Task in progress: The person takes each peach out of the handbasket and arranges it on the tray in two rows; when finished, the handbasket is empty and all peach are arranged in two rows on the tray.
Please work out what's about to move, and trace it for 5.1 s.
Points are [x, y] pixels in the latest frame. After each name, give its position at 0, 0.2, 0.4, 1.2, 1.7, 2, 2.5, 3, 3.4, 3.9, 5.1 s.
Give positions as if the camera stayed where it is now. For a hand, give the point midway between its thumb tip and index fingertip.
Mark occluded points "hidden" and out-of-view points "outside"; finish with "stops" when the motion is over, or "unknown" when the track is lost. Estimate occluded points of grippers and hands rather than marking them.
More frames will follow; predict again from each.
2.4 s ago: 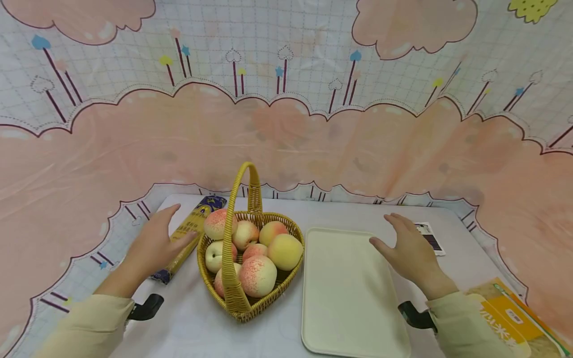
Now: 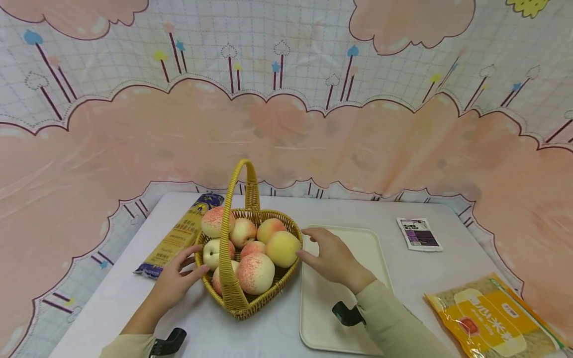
yellow peach with red blush: [283, 249] [283, 249] [283, 249] [282, 248] [281, 248] [280, 248] [280, 248] [281, 247] [283, 245] [287, 244] [307, 232]
right hand: [293, 242] [290, 242] [285, 242] [275, 242] [271, 243] [269, 242] [270, 243] [271, 243] [274, 241] [279, 241] [305, 230]

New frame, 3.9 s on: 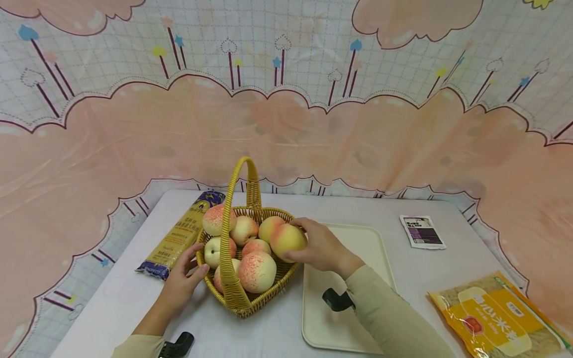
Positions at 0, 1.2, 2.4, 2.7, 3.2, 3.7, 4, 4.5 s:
yellow peach with red blush: [288, 243] [309, 230] [320, 224] stops
right hand: [280, 239] [307, 229] [319, 223] stops

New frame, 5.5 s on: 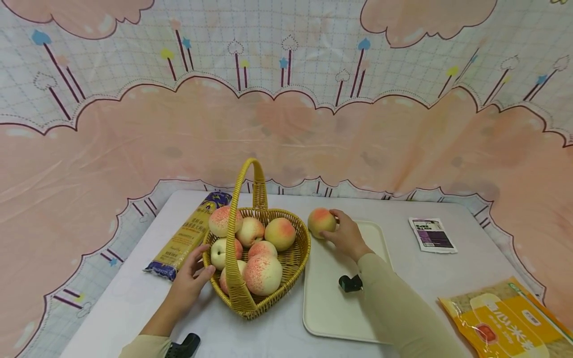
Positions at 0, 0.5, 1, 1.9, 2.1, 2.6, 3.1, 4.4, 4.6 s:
speckled pink and cream peach: [263, 274] [263, 274] [263, 274] [263, 274] [263, 274] [263, 276] [263, 275] [275, 267] [280, 265]
right hand: [320, 221] [323, 220] [313, 222] [269, 260] [262, 265] [251, 274] [250, 274] [270, 266] [275, 264]

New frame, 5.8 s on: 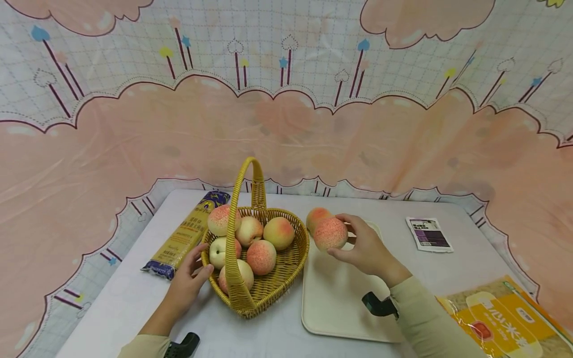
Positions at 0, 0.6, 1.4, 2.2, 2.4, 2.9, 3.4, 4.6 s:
speckled pink and cream peach: [329, 235] [345, 230] [362, 225] [367, 227] stops
right hand: [325, 234] [341, 229] [359, 223] [364, 223] [366, 224] [366, 223] stops

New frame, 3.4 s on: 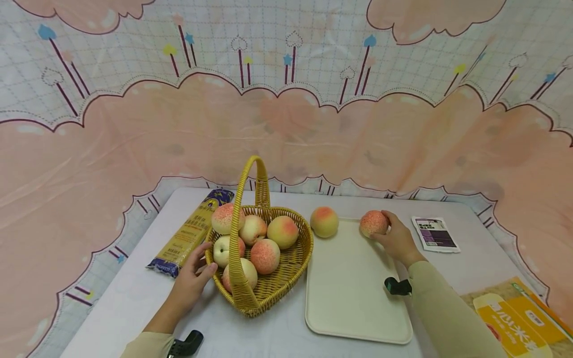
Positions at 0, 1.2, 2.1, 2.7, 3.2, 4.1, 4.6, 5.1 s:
right hand: [371, 222] [375, 221] [376, 220] [366, 215] [347, 216] [299, 221] [283, 228] [276, 226]

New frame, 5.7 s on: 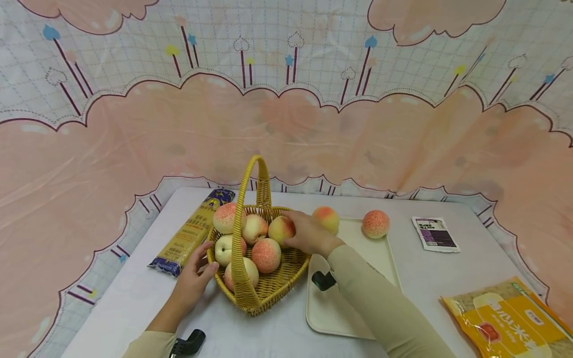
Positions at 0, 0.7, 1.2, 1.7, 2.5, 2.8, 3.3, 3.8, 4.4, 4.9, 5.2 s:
yellow peach with red blush: [283, 232] [282, 232] [282, 232] [282, 232] [283, 233] [283, 232] [285, 229] [291, 227] [306, 224] [322, 225] [331, 229]
right hand: [275, 227] [277, 227] [278, 229] [278, 229] [276, 230] [276, 230] [278, 226] [283, 223] [298, 222] [315, 223] [322, 226]

